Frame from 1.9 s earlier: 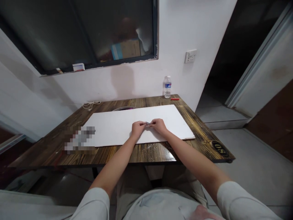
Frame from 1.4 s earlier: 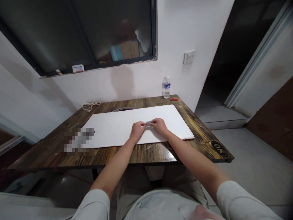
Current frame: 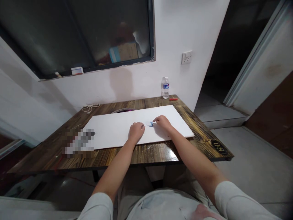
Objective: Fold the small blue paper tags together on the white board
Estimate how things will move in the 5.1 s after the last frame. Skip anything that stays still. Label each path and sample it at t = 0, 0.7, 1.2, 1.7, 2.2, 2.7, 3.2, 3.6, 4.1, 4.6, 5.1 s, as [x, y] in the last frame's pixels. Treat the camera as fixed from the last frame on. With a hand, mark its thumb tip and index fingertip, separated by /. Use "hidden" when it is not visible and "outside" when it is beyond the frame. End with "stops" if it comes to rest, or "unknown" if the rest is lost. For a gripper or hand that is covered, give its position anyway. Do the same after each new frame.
bunch of small blue and white paper tags: [151, 124] [150, 126] [150, 127] [143, 126] [143, 126] [143, 127] [144, 126] [143, 125] [142, 125] [145, 126] [145, 126]
left hand: [145, 127]/[145, 126] [149, 129]/[149, 132] [149, 131]/[153, 126] [141, 127]/[142, 128] [147, 140]/[147, 132] [145, 132]/[142, 124] [141, 124]/[141, 125] [147, 138]/[151, 134] [140, 130]/[137, 124] [148, 136]/[150, 133] [138, 127]/[133, 123]
right hand: [157, 122]/[153, 123] [155, 128]/[150, 129] [156, 123]/[151, 125] [152, 134]/[146, 136] [152, 129]/[146, 129] [153, 131]/[146, 132] [153, 127]/[147, 128] [155, 123]/[149, 123] [150, 131]/[146, 132] [157, 123]/[154, 126] [156, 125]/[153, 128]

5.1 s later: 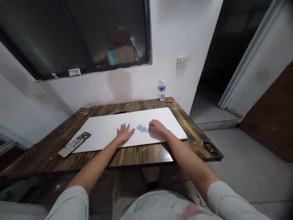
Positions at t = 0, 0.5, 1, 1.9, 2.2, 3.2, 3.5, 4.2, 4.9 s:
bunch of small blue and white paper tags: [141, 128] [141, 131] [137, 132] [138, 132] [139, 132] [139, 131] [142, 131] [134, 131] [139, 132]
left hand: [134, 129]/[129, 124] [144, 136]/[145, 136] [138, 135]/[134, 128] [127, 136]/[121, 130] [138, 138]/[134, 130] [135, 140]/[136, 134] [146, 136]/[145, 127] [134, 135]/[135, 131] [139, 138]/[142, 136]
right hand: [152, 127]/[149, 130] [154, 123]/[151, 125] [150, 132]/[146, 133] [150, 132]/[150, 130] [147, 133]/[149, 130] [147, 131]/[147, 131] [147, 130]/[146, 131] [148, 123]/[149, 125] [148, 123]/[150, 126]

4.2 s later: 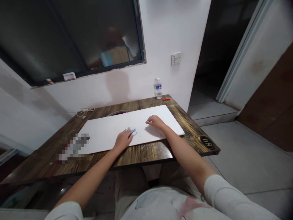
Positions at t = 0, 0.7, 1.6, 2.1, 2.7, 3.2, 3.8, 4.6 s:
bunch of small blue and white paper tags: [132, 131] [137, 132] [139, 129] [135, 130] [138, 131] [142, 132] stops
left hand: [133, 135]/[133, 131] [138, 138]/[140, 136] [140, 131]/[143, 130] [133, 139]/[134, 139] [138, 132]/[137, 125] [139, 140]/[141, 140] [138, 133]/[138, 129] [138, 134]/[141, 132]
right hand: [146, 122]/[147, 124] [146, 122]/[148, 125] [147, 124]/[147, 125] [148, 126]/[148, 126] [144, 130]/[146, 127] [142, 134]/[140, 127] [143, 132]/[142, 125] [147, 131]/[145, 128]

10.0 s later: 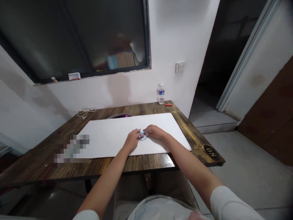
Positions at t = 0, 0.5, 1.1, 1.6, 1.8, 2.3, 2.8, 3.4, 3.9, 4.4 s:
left hand: [138, 137]/[143, 136] [138, 137]/[142, 137] [140, 135]/[140, 136] [144, 143]/[146, 137] [140, 138]/[143, 136] [142, 137]/[143, 132] [145, 143]/[145, 140] [146, 143]/[147, 134] [139, 137]/[140, 136] [147, 147]/[148, 137]

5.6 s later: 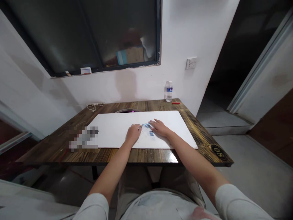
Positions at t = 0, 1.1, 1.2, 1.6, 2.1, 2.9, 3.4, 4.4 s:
left hand: [142, 129]/[144, 127] [142, 128]/[142, 125] [147, 130]/[147, 125] [145, 129]/[144, 124] [150, 136]/[152, 131] [146, 133]/[149, 130] [143, 128]/[145, 126] [148, 135]/[151, 133]
right hand: [152, 128]/[148, 124] [158, 136]/[155, 127] [156, 136]/[154, 127] [159, 136]/[155, 124] [151, 135]/[148, 124] [155, 131]/[151, 128] [154, 133]/[151, 129] [155, 131]/[150, 128]

